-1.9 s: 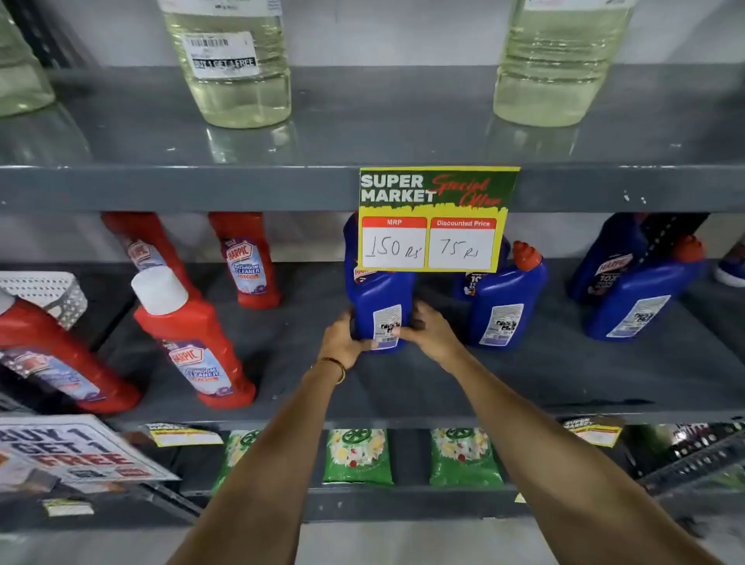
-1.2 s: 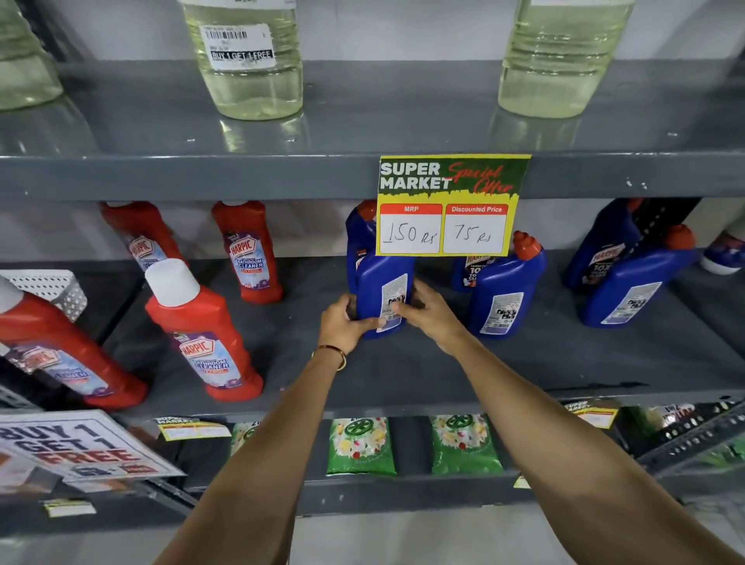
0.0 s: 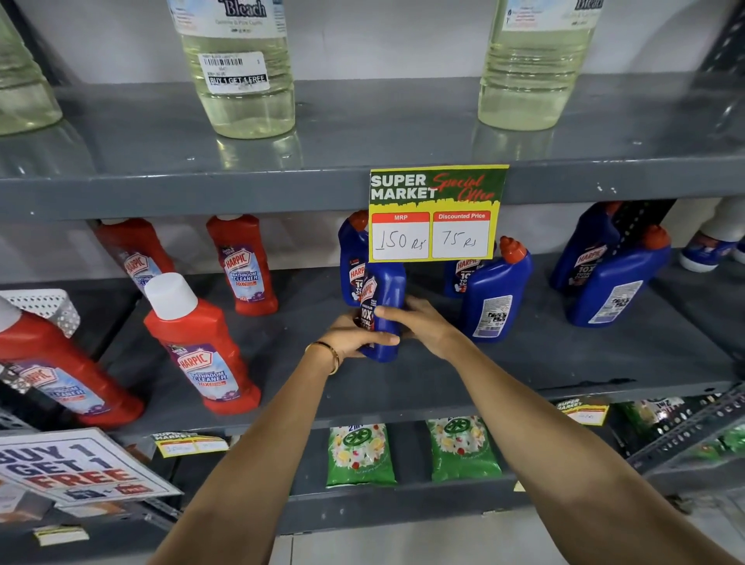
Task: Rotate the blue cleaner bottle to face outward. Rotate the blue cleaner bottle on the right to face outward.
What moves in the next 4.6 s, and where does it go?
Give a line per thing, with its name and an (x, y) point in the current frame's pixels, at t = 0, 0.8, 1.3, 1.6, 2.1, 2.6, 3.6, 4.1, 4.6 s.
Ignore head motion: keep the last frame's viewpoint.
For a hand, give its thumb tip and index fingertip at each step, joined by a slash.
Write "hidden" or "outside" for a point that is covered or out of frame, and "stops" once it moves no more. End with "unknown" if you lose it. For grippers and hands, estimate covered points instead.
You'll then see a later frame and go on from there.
blue Harpic cleaner bottle: (495, 294) (495, 294) (495, 294) (495, 294) (493, 292) (495, 293) (517, 283) (506, 284) (492, 294)
left hand: (398, 340)/(389, 317) (369, 343)/(346, 322) (364, 344)/(337, 334) (403, 356)/(372, 352) (480, 330)/(446, 309) (484, 325)/(465, 308) (497, 309)/(503, 311) (519, 321)/(496, 307) (496, 329)/(467, 315)
right hand: (373, 313)/(373, 302) (376, 332)/(377, 301) (390, 333)/(405, 307) (451, 335)/(474, 324) (503, 320)/(517, 303) (509, 318)/(507, 310) (512, 289)/(503, 286) (510, 292)/(499, 281) (510, 307)/(502, 283)

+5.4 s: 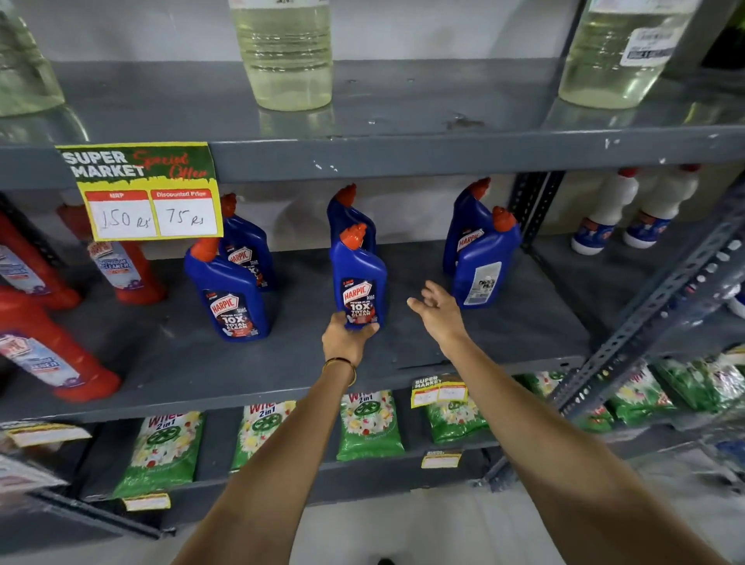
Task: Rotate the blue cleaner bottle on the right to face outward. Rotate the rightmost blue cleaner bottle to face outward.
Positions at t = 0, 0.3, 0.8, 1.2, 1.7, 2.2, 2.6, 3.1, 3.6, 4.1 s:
blue Harpic cleaner bottle: (485, 263) (485, 263) (485, 263) (484, 263) (495, 250) (501, 254) (500, 257) (491, 267) stops
left hand: (377, 324)/(357, 319) (423, 324)/(392, 311) (470, 288)/(440, 273) (478, 290)/(463, 276) (500, 272)/(473, 264) (486, 282)/(479, 268) (517, 291)/(499, 282) (491, 300)/(467, 289) (489, 304)/(467, 294) (488, 308)/(469, 294)
right hand: (407, 299)/(426, 283) (459, 312)/(476, 298) (496, 280)/(515, 268) (484, 281)/(489, 272) (494, 253)/(493, 255) (501, 255)/(490, 255) (508, 254)/(494, 254) (505, 273)/(499, 251) (505, 293)/(500, 278) (494, 309)/(491, 290)

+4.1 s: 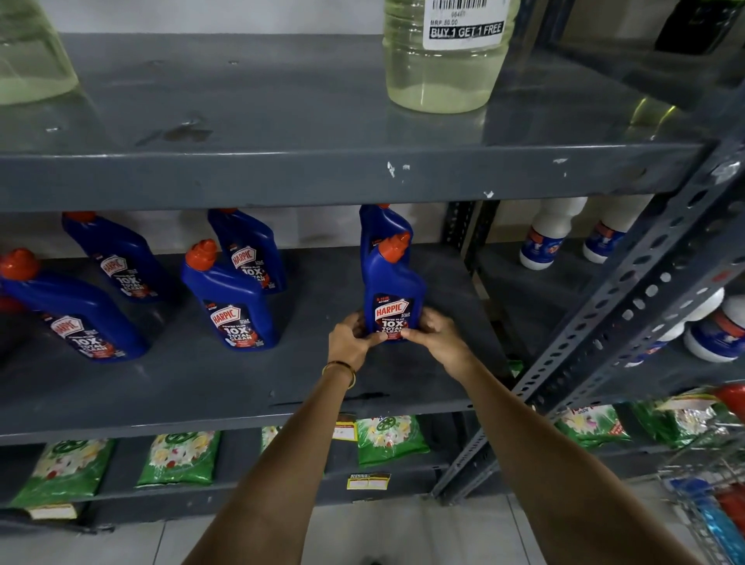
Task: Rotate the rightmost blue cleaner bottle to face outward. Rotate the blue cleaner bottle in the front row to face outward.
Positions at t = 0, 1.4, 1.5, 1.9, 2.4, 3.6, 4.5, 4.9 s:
blue Harpic cleaner bottle: (228, 301) (228, 301) (228, 301) (228, 301) (228, 301) (233, 298) (225, 342) (225, 344)
blue Harpic cleaner bottle: (393, 291) (407, 336) (407, 336) (407, 337) stops
left hand: (388, 335)/(374, 316) (398, 388)/(379, 361) (398, 387)/(378, 361) (389, 399)/(372, 368) (296, 397)/(279, 374) (229, 344)/(225, 334) (216, 388)/(211, 368) (217, 390)/(210, 369)
right hand: (400, 335)/(401, 311) (411, 386)/(418, 355) (411, 385)/(417, 355) (414, 396)/(429, 356) (398, 400)/(431, 385) (253, 343)/(269, 327) (248, 386)/(263, 379) (245, 387)/(264, 374)

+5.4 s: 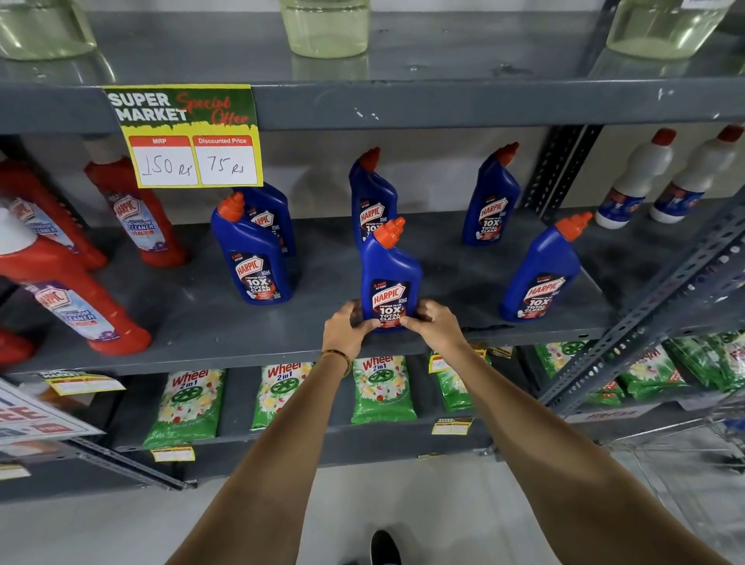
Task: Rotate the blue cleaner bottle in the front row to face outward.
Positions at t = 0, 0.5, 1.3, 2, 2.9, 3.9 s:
blue Harpic cleaner bottle: (250, 254) (250, 254) (250, 254) (249, 262) (241, 289) (239, 289)
left hand: (380, 320)/(365, 306) (335, 327)/(320, 309) (242, 307)/(225, 286) (253, 308)/(243, 291) (245, 336)/(235, 319) (240, 342)/(232, 327)
right hand: (399, 321)/(406, 309) (405, 327)/(430, 315) (280, 304)/(303, 292) (267, 307)/(282, 295) (263, 335)/(280, 323) (264, 336)/(280, 327)

